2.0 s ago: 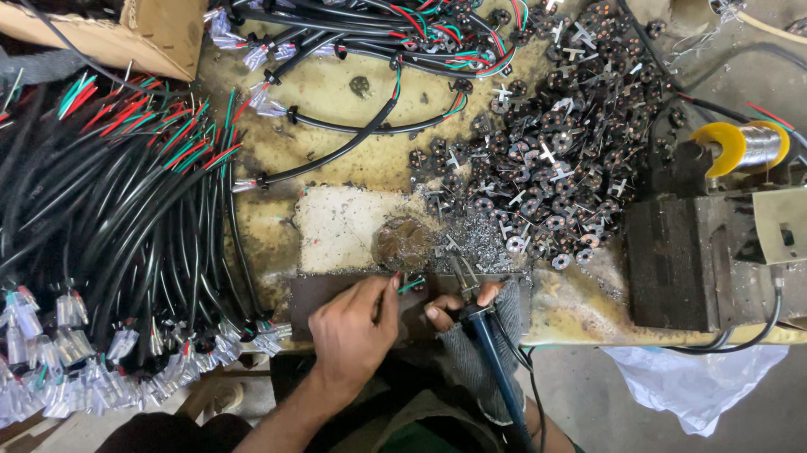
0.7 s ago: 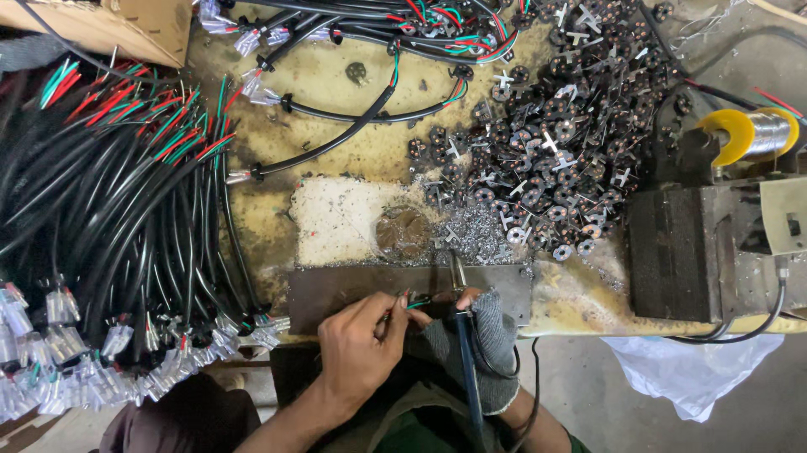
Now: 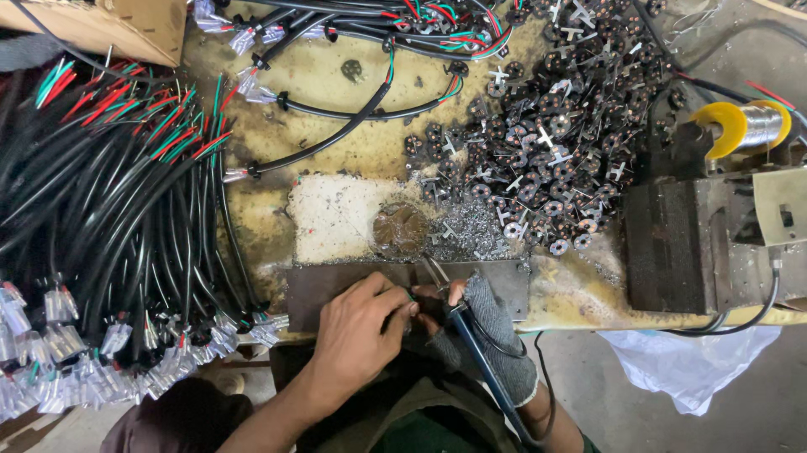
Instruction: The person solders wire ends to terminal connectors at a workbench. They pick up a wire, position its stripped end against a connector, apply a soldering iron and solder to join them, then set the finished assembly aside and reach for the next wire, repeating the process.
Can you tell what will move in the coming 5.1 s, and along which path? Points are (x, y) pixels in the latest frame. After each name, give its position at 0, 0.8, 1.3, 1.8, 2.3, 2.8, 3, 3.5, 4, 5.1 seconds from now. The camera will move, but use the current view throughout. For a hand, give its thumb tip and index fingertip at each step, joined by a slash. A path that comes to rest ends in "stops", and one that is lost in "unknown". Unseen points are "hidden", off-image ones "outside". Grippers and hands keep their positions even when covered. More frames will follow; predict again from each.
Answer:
blue-handled soldering iron: (468, 337) (475, 373) (474, 375) (489, 374) (497, 367) (477, 371) (513, 299) (508, 324) (512, 322) (498, 336)
black cable with red and green wires: (388, 320) (400, 318) stops
right hand: (420, 315)/(446, 299) (445, 351)/(459, 339) (448, 354)/(460, 346) (454, 351)/(467, 341) (465, 336)/(477, 327) (467, 335)/(457, 335) (487, 246)/(484, 257) (499, 280)/(493, 282) (468, 296)/(499, 271) (543, 299)/(513, 300)

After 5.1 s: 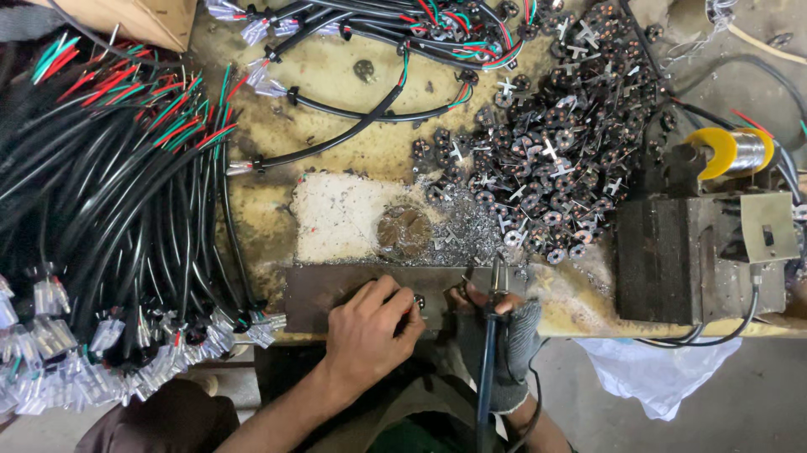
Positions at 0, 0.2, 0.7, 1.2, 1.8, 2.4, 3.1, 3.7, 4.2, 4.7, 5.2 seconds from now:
blue-handled soldering iron: (489, 342) (502, 341) (474, 338) (469, 341) (470, 343) (496, 338) (500, 335) (461, 349) (488, 337) (484, 344) (460, 338)
black cable with red and green wires: (401, 323) (400, 325) (400, 325) (370, 332) (381, 92) stops
black cable with red and green wires: hidden hidden hidden hidden (200, 212) (69, 196) (418, 324) (376, 318) (381, 330) (378, 313) (370, 282)
left hand: (416, 309)/(406, 308) (416, 308)/(405, 309) (415, 311)/(405, 308) (400, 331)/(376, 295) (223, 258)/(207, 252) (260, 296)/(237, 287) (442, 330)/(422, 331) (410, 299)/(409, 291) (420, 320)/(411, 313) (400, 294)/(393, 290) (389, 266)/(380, 259)
right hand: (535, 307)/(505, 307) (542, 306)/(517, 307) (430, 308)/(456, 303) (427, 305)/(460, 303) (429, 316)/(464, 301) (475, 315)/(485, 291) (445, 313)/(487, 292) (424, 323)/(452, 316) (436, 313)/(474, 296) (429, 312)/(466, 301) (418, 316)/(447, 298)

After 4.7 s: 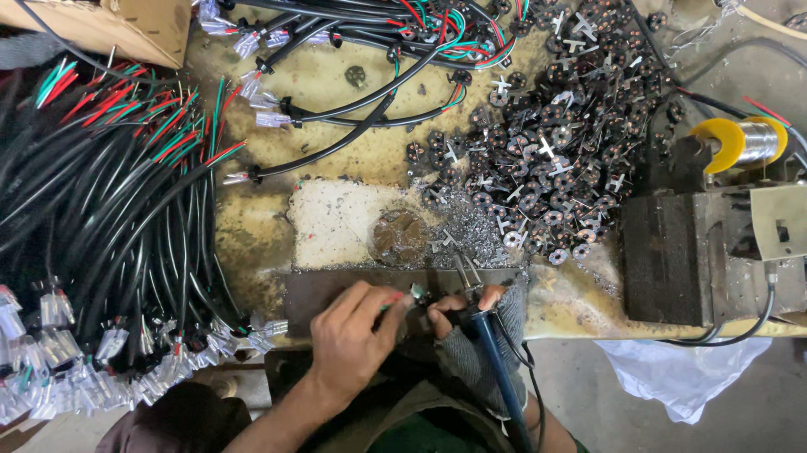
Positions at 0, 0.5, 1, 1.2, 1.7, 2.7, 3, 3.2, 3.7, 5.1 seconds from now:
blue-handled soldering iron: (489, 346) (464, 341) (493, 358) (497, 372) (491, 381) (486, 383) (482, 384) (488, 384) (485, 380) (470, 374)
black cable with red and green wires: (378, 317) (370, 287) (382, 329) (385, 328) (388, 327) (400, 325) stops
left hand: (400, 298)/(393, 294) (389, 270)/(380, 263) (415, 315)/(407, 309) (415, 315)/(405, 309) (414, 317)/(406, 308) (420, 315)/(407, 308) stops
right hand: (434, 315)/(470, 303) (422, 319)/(449, 300) (459, 326)/(479, 311) (464, 337)/(476, 329) (458, 344)/(468, 334) (466, 352)/(474, 348) (469, 346)/(466, 362) (476, 335)/(477, 341) (470, 340)/(472, 349) (448, 352)/(439, 337)

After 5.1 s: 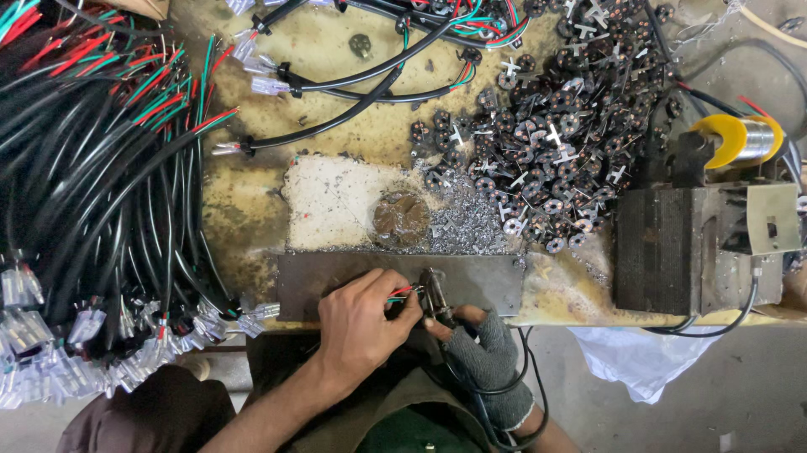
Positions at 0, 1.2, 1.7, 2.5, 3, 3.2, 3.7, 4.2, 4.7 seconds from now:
blue-handled soldering iron: (459, 359) (469, 337) (470, 330) (474, 329) (446, 336) (444, 337) (454, 340) (464, 368) (459, 377)
black cable with red and green wires: (392, 307) (392, 307) (381, 318) (377, 278) (378, 331) (368, 320) (374, 316) (386, 313) (387, 312)
round black terminal connector: (417, 289) (422, 292) (411, 284) (410, 280) (396, 290) (401, 291) (404, 291) stops
left hand: (415, 296)/(402, 290) (419, 299)/(395, 290) (406, 294)/(403, 283) (397, 263)/(384, 269) (402, 307)/(401, 301) (405, 315)/(401, 314) (395, 305)/(387, 299) (403, 301)/(395, 301) (405, 302)/(396, 300)
right hand: (437, 337)/(430, 322) (418, 304)/(457, 293) (434, 296)/(464, 283) (427, 296)/(466, 280) (452, 286)/(438, 292) (447, 281)/(434, 288) (438, 279)/(433, 293) (441, 336)/(453, 327) (435, 348)/(448, 337)

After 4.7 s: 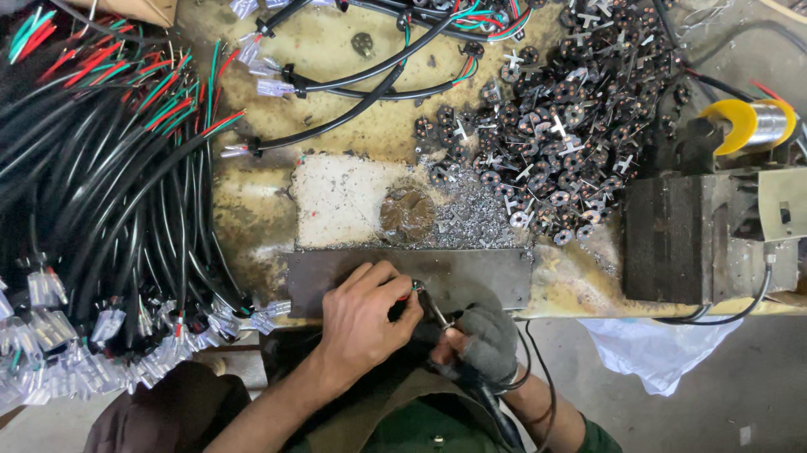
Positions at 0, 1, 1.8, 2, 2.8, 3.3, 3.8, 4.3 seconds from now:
blue-handled soldering iron: (469, 371) (490, 365) (483, 368) (491, 362) (493, 367) (503, 327) (507, 249) (508, 294)
right hand: (445, 343)/(457, 331) (456, 338)/(460, 328) (457, 330)/(464, 325) (467, 322)/(472, 316) (464, 331)/(472, 325) (461, 294)/(500, 281) (467, 217)/(492, 206) (506, 232)/(486, 246)

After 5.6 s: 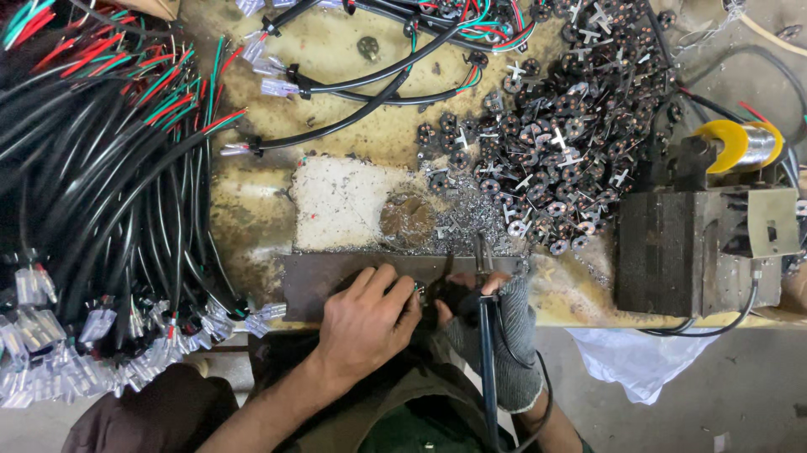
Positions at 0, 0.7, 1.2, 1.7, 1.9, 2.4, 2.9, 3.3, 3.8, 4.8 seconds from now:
blue-handled soldering iron: (487, 330) (483, 326) (474, 323) (493, 326) (503, 334) (486, 328) (483, 332) (484, 330) (491, 334) (498, 328)
black cable with red and green wires: (403, 310) (406, 307) (402, 307) (304, 285) (264, 12) hidden hidden hidden hidden hidden
black cable with red and green wires: hidden hidden hidden hidden hidden (151, 189) (137, 220) (126, 224) (28, 205) (387, 328)
round black terminal connector: (420, 289) (420, 290) (414, 286) (410, 269) hidden hidden hidden hidden hidden hidden
left hand: (415, 299)/(404, 295) (413, 300)/(404, 296) (414, 299)/(402, 291) (298, 314)/(290, 282) (264, 179)/(269, 108) (161, 230)/(145, 230) (142, 245)/(126, 233) (126, 262)/(112, 257) (129, 303)/(123, 305) (419, 314)/(416, 303)
right hand: (441, 304)/(474, 290) (431, 295)/(467, 277) (430, 288)/(453, 279) (436, 292)/(480, 280) (454, 297)/(502, 292) (428, 304)/(474, 283) (491, 291)/(484, 292) (526, 290)/(501, 294) (458, 297)/(481, 288) (436, 306)/(482, 282)

